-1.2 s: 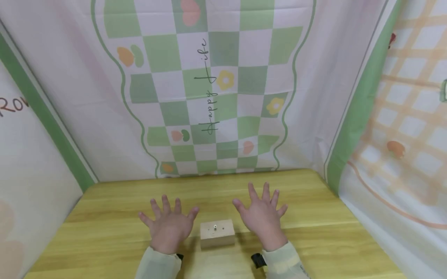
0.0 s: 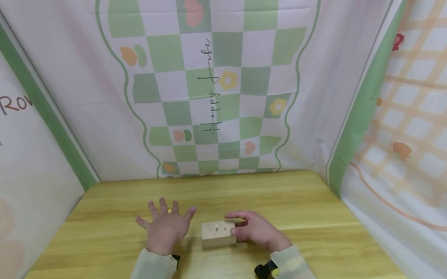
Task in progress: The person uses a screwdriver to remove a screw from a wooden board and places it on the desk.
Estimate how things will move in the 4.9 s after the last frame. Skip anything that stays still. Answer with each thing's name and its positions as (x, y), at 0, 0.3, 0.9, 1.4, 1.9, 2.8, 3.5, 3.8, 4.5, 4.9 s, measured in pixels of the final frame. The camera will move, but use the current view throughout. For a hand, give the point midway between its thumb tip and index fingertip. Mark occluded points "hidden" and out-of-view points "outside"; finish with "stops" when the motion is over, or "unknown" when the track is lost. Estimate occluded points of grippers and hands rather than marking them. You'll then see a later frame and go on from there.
yellow-handled screwdriver: (169, 226) (169, 226) (169, 226) (171, 227) (172, 228) (174, 198) (207, 204) (213, 209) (215, 211) (217, 213)
left hand: (194, 205) (191, 206) (172, 202) (182, 212) (182, 214) (173, 191) (211, 191) (222, 197) (226, 202) (229, 207)

